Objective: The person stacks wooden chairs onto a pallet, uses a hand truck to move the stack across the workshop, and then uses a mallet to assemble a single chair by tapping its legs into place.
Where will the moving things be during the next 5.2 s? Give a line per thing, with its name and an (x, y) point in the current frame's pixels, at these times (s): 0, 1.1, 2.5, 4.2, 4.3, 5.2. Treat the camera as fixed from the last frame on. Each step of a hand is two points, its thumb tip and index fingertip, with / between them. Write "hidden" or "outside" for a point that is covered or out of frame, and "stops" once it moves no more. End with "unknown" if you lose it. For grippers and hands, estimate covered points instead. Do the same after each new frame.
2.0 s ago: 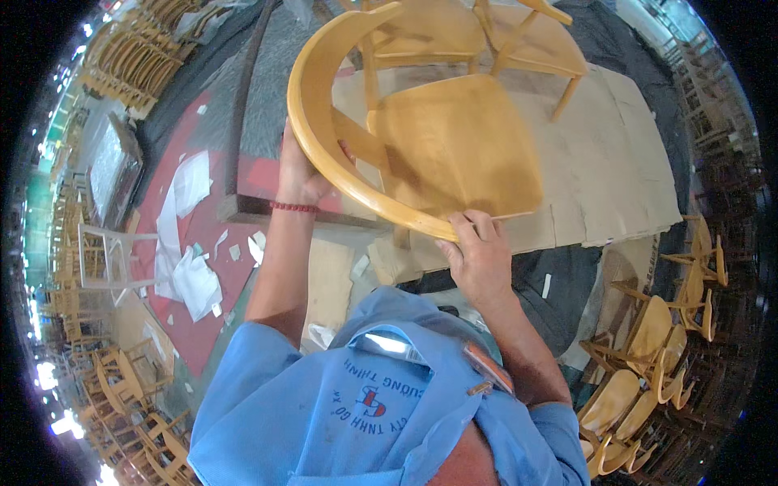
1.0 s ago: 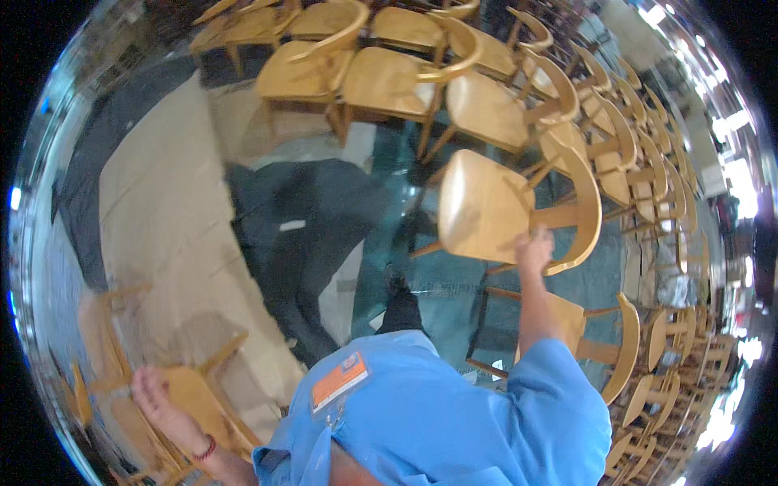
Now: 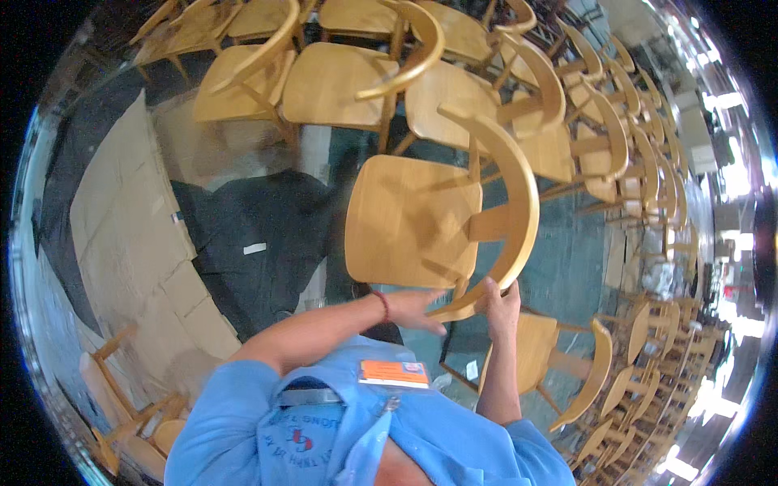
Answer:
light wooden chair with curved back: (432, 221) (179, 260) (133, 389) (123, 367) stops
light wooden chair with curved back: (246, 79) (246, 79) (246, 79) (250, 63) (242, 66) (209, 69)
left hand: (441, 329)/(443, 294) (123, 335)/(133, 334) (139, 455)/(135, 450) (138, 232)/(140, 236) (140, 212)/(142, 215) (168, 96)/(175, 101)
right hand: (491, 278)/(500, 270) (77, 152)/(82, 139) (119, 355)/(123, 350) (296, 51)/(298, 55) (285, 51)/(289, 54) outside

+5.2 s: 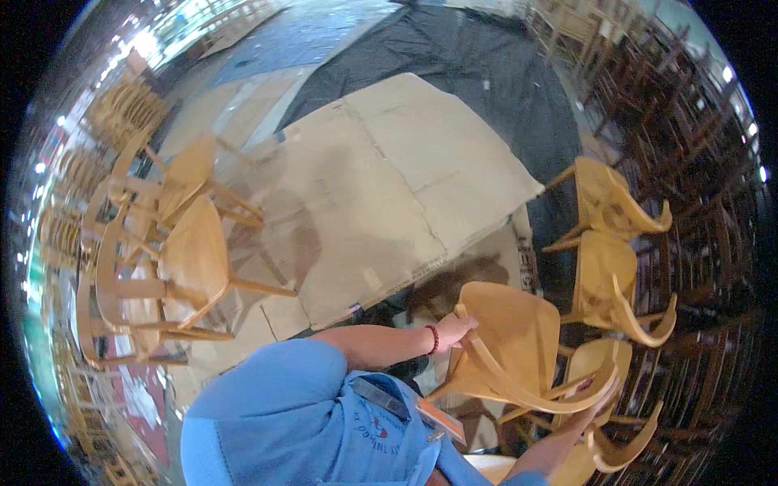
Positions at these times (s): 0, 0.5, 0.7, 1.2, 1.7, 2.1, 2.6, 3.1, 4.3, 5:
light wooden chair with curved back: (517, 346) (496, 309) (483, 252) (308, 97) (265, 124) (261, 110) (260, 106) (265, 122) stops
left hand: (477, 321)/(474, 322) (408, 260)/(415, 267) (365, 208)/(377, 218) (234, 71)/(240, 78) (241, 105)/(226, 122) (245, 85)/(220, 97) (222, 100)/(202, 112) (212, 121)/(184, 129) (357, 355)/(373, 342) (396, 456)/(399, 449)
right hand: (619, 381)/(612, 370) (633, 246)/(614, 235) (604, 112)/(585, 110) (358, 30)/(349, 43) (305, 112)/(308, 92) (270, 101)/(285, 90) (232, 120)/(242, 108) (268, 148)/(275, 135) outside (402, 477)/(406, 476)

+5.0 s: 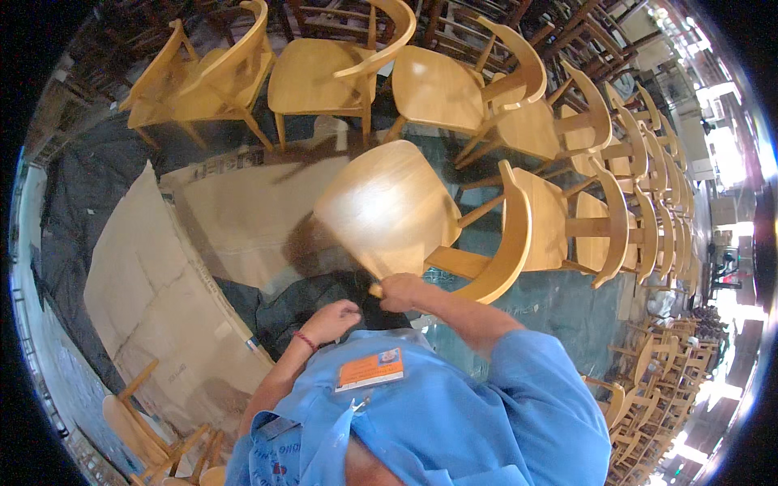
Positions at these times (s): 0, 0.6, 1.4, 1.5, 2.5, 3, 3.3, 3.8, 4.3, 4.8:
light wooden chair with curved back: (413, 221) (403, 221) (309, 240) (273, 253) (176, 420) (180, 421) (162, 421) stops
left hand: (354, 315)/(354, 309) (394, 307)/(400, 312) (227, 349)/(231, 350) (190, 374)/(196, 374) outside outside outside (175, 307)/(170, 306) (147, 249)/(147, 251) (143, 117)/(149, 121)
right hand: (387, 304)/(393, 295) (498, 175)/(504, 165) (322, 137)/(335, 147) (242, 151)/(257, 162) (178, 450)/(177, 442) (226, 376)/(235, 370) (315, 242)/(324, 242) (265, 195)/(271, 196) (209, 131)/(215, 135) (185, 24)/(195, 24)

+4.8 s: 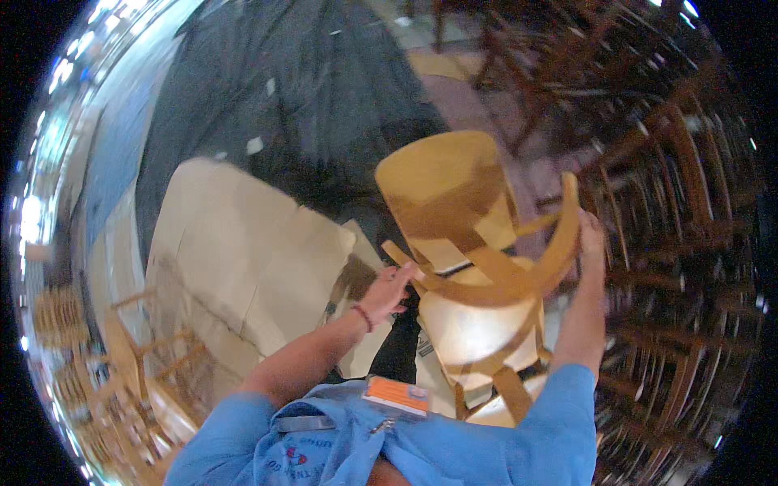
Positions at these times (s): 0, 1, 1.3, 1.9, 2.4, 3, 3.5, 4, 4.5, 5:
light wooden chair with curved back: (468, 213) (332, 205) (171, 242) (130, 320) (125, 316) (118, 286) (117, 277) stops
light wooden chair with curved back: (484, 334) (484, 334) (484, 334) (484, 334) (484, 334) (484, 334) (484, 334) (484, 334) (493, 303) (471, 298)
left hand: (412, 272)/(411, 274) (281, 303)/(286, 301) (107, 316)/(117, 309) (103, 367)/(107, 364) (86, 373)/(93, 360) (200, 415)/(196, 420) (201, 419)/(197, 421) (220, 376)/(215, 370) (366, 379)/(371, 358) (389, 342)/(390, 336)
right hand: (581, 210)/(581, 210) (303, 65)/(316, 62) (77, 131)/(84, 126) (137, 327)/(133, 310) (118, 349)/(112, 329) (101, 323)/(98, 310) (138, 338)/(130, 321) (548, 306)/(565, 298) (574, 365)/(574, 361) (546, 366)/(559, 350)

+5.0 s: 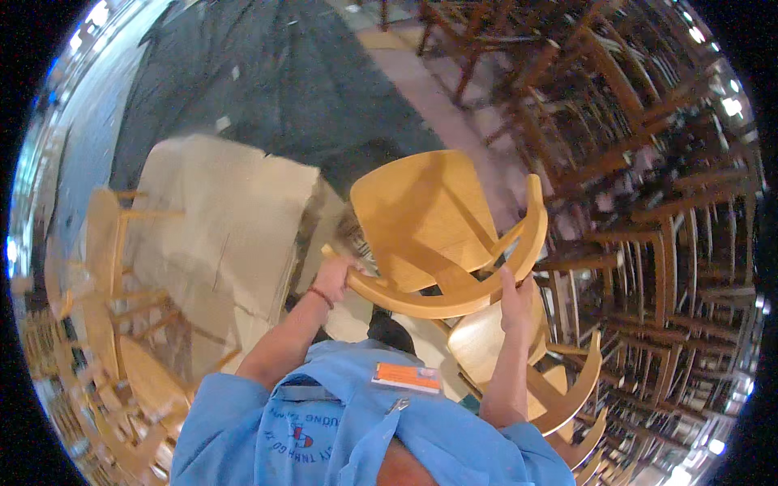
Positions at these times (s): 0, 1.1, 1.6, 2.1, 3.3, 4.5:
light wooden chair with curved back: (435, 231) (178, 224) (148, 293) (166, 269) (155, 276) hidden
left hand: (359, 264)/(360, 260) (83, 250)/(92, 235) (102, 346)/(106, 335) (120, 361)/(124, 355) (288, 442)/(296, 434) outside
right hand: (509, 270)/(522, 261) (141, 89)/(147, 105) (164, 312)/(172, 312) (213, 214)/(221, 195) (248, 306)/(245, 295) outside

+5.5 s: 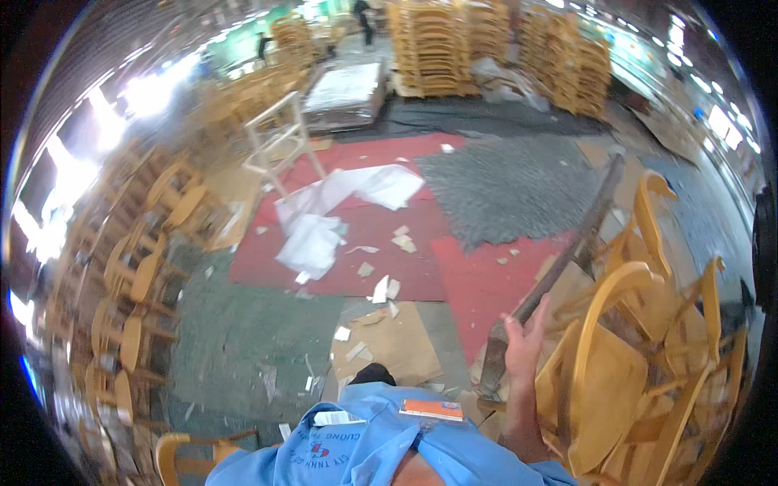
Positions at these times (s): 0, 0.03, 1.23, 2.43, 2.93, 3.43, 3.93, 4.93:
light wooden chair with curved back: (596, 377) (596, 377) (596, 377) outside outside hidden hidden hidden
light wooden chair with curved back: (656, 437) (656, 437) (656, 437) (667, 483) hidden hidden hidden hidden
light wooden chair with curved back: (638, 255) (638, 255) (638, 255) (679, 347) (685, 392) (690, 406) (686, 416) (716, 383)
light wooden chair with curved back: (693, 334) (693, 334) (693, 334) (714, 378) (720, 391) (723, 395) (724, 390) (739, 357)
cardboard-covered cart with metal handle: (583, 419) (583, 419) (598, 299) (614, 455) (647, 457) (679, 467) hidden hidden
left hand: (322, 412)/(320, 413) (324, 403)/(322, 404) (616, 202)/(618, 205) (688, 295)/(682, 289) (699, 374)/(698, 367) (703, 387)/(702, 387) (708, 388)/(706, 383) unknown
right hand: (512, 316)/(542, 294) (509, 320)/(540, 298) (493, 365)/(499, 374) unknown

